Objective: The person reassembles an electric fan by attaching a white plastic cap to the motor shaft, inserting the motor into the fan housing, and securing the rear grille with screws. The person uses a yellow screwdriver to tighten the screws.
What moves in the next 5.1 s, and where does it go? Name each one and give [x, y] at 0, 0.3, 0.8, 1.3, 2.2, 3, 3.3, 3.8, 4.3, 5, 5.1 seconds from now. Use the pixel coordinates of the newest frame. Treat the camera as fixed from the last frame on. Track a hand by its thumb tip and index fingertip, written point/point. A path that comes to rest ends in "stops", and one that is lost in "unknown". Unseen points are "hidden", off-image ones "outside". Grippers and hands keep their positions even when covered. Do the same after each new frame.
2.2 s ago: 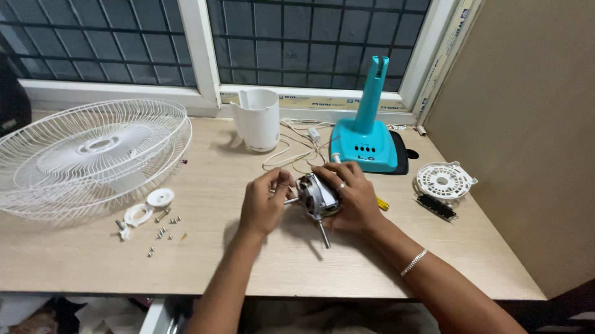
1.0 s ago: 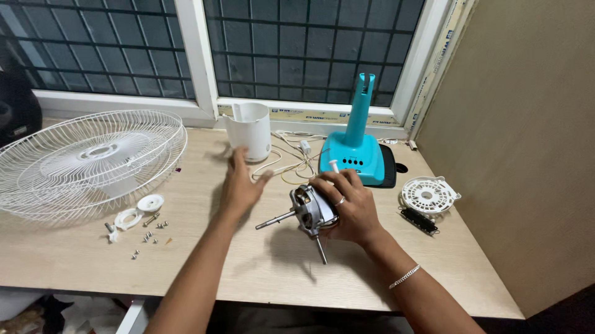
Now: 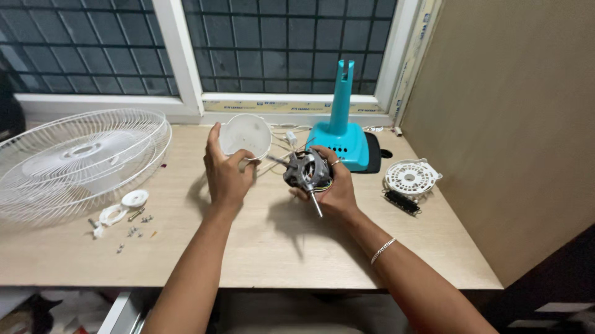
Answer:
metal fan motor with shaft: [309, 171] [323, 165] [327, 162] [330, 161] [350, 150] [330, 142] [318, 136] [312, 130] [303, 132] [296, 132] [296, 134]
white cup-shaped motor housing: [244, 140] [253, 151] [281, 164] [276, 182] [292, 178] [304, 164] [303, 165] [294, 175] stops
left hand: [254, 165]/[251, 159] [279, 166]/[267, 165] [298, 187]/[277, 147] [257, 167]/[264, 150] [298, 210]/[274, 157] [315, 194]/[282, 136] [318, 191]/[281, 139] [298, 136]/[298, 112] [305, 102]/[315, 114] [302, 105]/[299, 119] [302, 108]/[300, 120]
right hand: [291, 192]/[310, 150] [324, 161]/[313, 160] [351, 151]/[318, 151] [353, 150]/[322, 147] [375, 146]/[346, 139] [344, 141]/[334, 142] [331, 135]/[324, 133] [320, 128]/[316, 118] [303, 145]/[319, 122] [313, 169]/[324, 119] [311, 181]/[323, 125]

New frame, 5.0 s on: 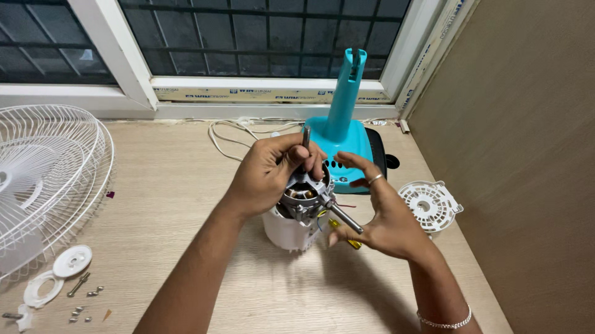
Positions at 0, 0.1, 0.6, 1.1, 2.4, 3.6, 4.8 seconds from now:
metal fan motor with shaft: [303, 195] [303, 196] [303, 195] [308, 204] [343, 208] hidden [356, 216]
white cup-shaped motor housing: [292, 222] [292, 222] [297, 218] [303, 214] [316, 211] [325, 221] [316, 202]
left hand: [311, 148]/[307, 170] [311, 149]/[308, 170] [300, 149]/[309, 160] [311, 178]/[316, 183] [303, 246]/[310, 186] [316, 244]/[314, 180] [308, 230]/[298, 163]
right hand: [328, 249]/[342, 155] [325, 260]/[339, 160] [296, 247]/[330, 172] [304, 246]/[339, 170] [318, 239]/[336, 186] [359, 239]/[360, 251] [363, 214]/[358, 240]

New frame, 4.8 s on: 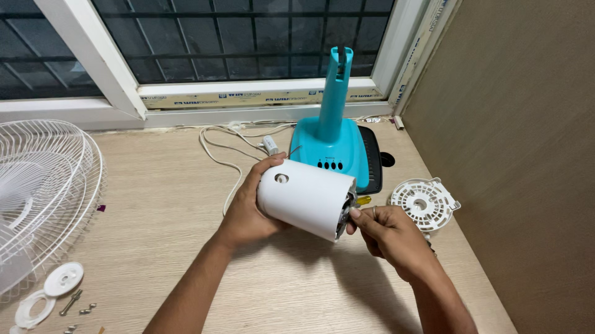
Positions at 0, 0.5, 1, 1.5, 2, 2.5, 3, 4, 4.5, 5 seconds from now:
metal fan motor with shaft: [347, 212] [345, 213] [327, 218] [320, 213] [295, 196] [292, 203] [294, 207] [331, 240] [328, 227] [323, 216]
white cup-shaped motor housing: [306, 199] [308, 201] [311, 211] [315, 210] [297, 199] [290, 200] [294, 204] [329, 236] [326, 229] [322, 221]
left hand: [298, 228]/[285, 161] [303, 230]/[286, 161] [296, 234]/[287, 167] [280, 204]/[288, 172] [258, 172]/[277, 165] [243, 181]/[273, 171] [249, 181]/[269, 179] [291, 225]/[297, 223] [289, 223]/[294, 218] [289, 226]/[291, 216]
right hand: [353, 209]/[349, 235] [354, 211]/[349, 236] [349, 212]/[342, 237] [337, 210]/[334, 232] [300, 166]/[322, 206] [313, 186]/[307, 192] [329, 219]/[343, 217] [368, 273]/[376, 237] [362, 263]/[367, 234] [348, 256]/[359, 228]

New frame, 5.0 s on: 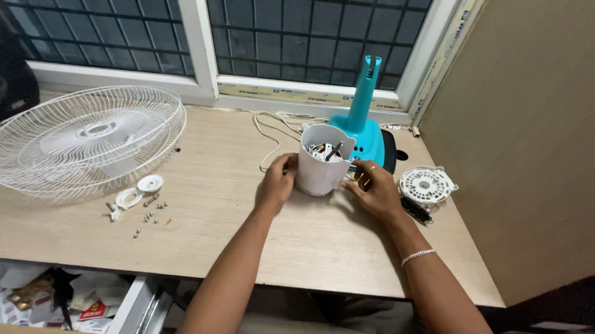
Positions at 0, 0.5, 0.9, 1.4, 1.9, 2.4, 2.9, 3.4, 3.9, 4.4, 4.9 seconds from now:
metal fan motor with shaft: [324, 153] [317, 145] [315, 145] [308, 147] [310, 147] [308, 148] [307, 145] stops
white cup-shaped motor housing: [324, 161] [316, 155] [313, 156] [308, 157] stops
round white vented motor cover: [426, 184] [426, 184] [426, 184] [426, 184] [426, 184] [426, 184] [426, 184] [426, 184] [411, 166] [397, 167] [393, 154]
left hand: [298, 160]/[300, 158] [311, 168]/[286, 130] [304, 169]/[282, 128] [312, 174]/[282, 129] [316, 179]/[282, 128] [317, 179]/[284, 130] [310, 171]/[290, 140] [311, 167]/[291, 144] [307, 169]/[276, 130] [312, 174]/[280, 139] [318, 179]/[283, 136]
right hand: [343, 185]/[352, 164] [344, 173]/[347, 158] [357, 160]/[347, 163] [347, 164]/[341, 176] [331, 173]/[336, 161] [330, 170]/[338, 163] [331, 171]/[336, 168] [377, 144]/[381, 146] [390, 166]/[412, 157] [408, 160]/[426, 141] [413, 140]/[420, 129]

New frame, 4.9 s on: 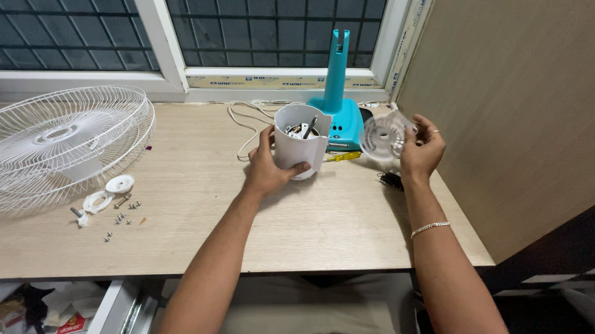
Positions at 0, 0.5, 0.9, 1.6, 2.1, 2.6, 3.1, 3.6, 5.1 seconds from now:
metal fan motor with shaft: [301, 132] [309, 140] [316, 142] [310, 142] [302, 141] [300, 141] [299, 141] [298, 142] hidden
white cup-shaped motor housing: [301, 142] [308, 149] [313, 151] [309, 153] [309, 154] [309, 154] [307, 153] [306, 155] [311, 168]
round white vented motor cover: [386, 136] [360, 127] [345, 129] [339, 122] [331, 130] [328, 142] [327, 141] [323, 137] [328, 143]
left hand: [312, 167]/[277, 125] [315, 177]/[283, 132] [320, 181]/[288, 132] [317, 179]/[286, 131] [318, 180]/[288, 131] [319, 181]/[288, 131] [318, 181]/[287, 131] [318, 180]/[284, 131] [346, 136]/[332, 124]
right hand: [407, 128]/[414, 118] [370, 131]/[376, 127] [357, 133]/[364, 130] [361, 136]/[361, 128] [354, 137]/[356, 132] [358, 146]/[339, 127] [358, 162]/[343, 119] [333, 166]/[330, 127] [340, 153]/[343, 123]

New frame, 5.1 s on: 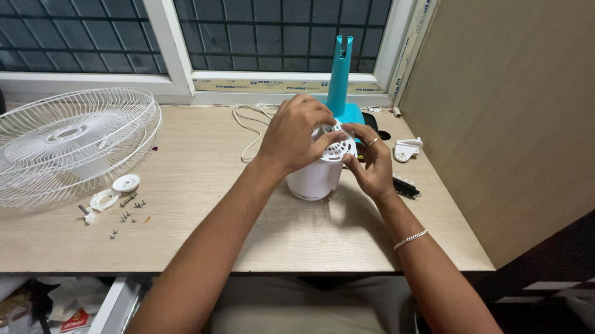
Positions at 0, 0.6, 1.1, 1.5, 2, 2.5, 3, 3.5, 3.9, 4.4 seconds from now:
white cup-shaped motor housing: [313, 170] [314, 169] [317, 174] [323, 177] [323, 179] [317, 180] [315, 179] [309, 180] [309, 179] [303, 178]
round white vented motor cover: [328, 144] [328, 145] [330, 142] [330, 146] [331, 146] [324, 151] [319, 151] [315, 150] [313, 149] [308, 151]
left hand: [348, 138]/[334, 127] [336, 127]/[325, 125] [331, 116]/[325, 118] [334, 117]/[325, 119] [329, 111]/[332, 114] [329, 109]/[330, 113] [330, 112]/[327, 116] [321, 113]/[319, 116] [314, 114]/[312, 117] [312, 114]/[302, 120]
right hand: [342, 155]/[345, 126] [335, 158]/[342, 132] [332, 161]/[344, 129] [333, 165]/[342, 133] [334, 169]/[347, 138] [324, 179]/[344, 151] [326, 181]/[331, 140] [299, 175]/[327, 140] [302, 175]/[313, 141] [312, 174]/[313, 132]

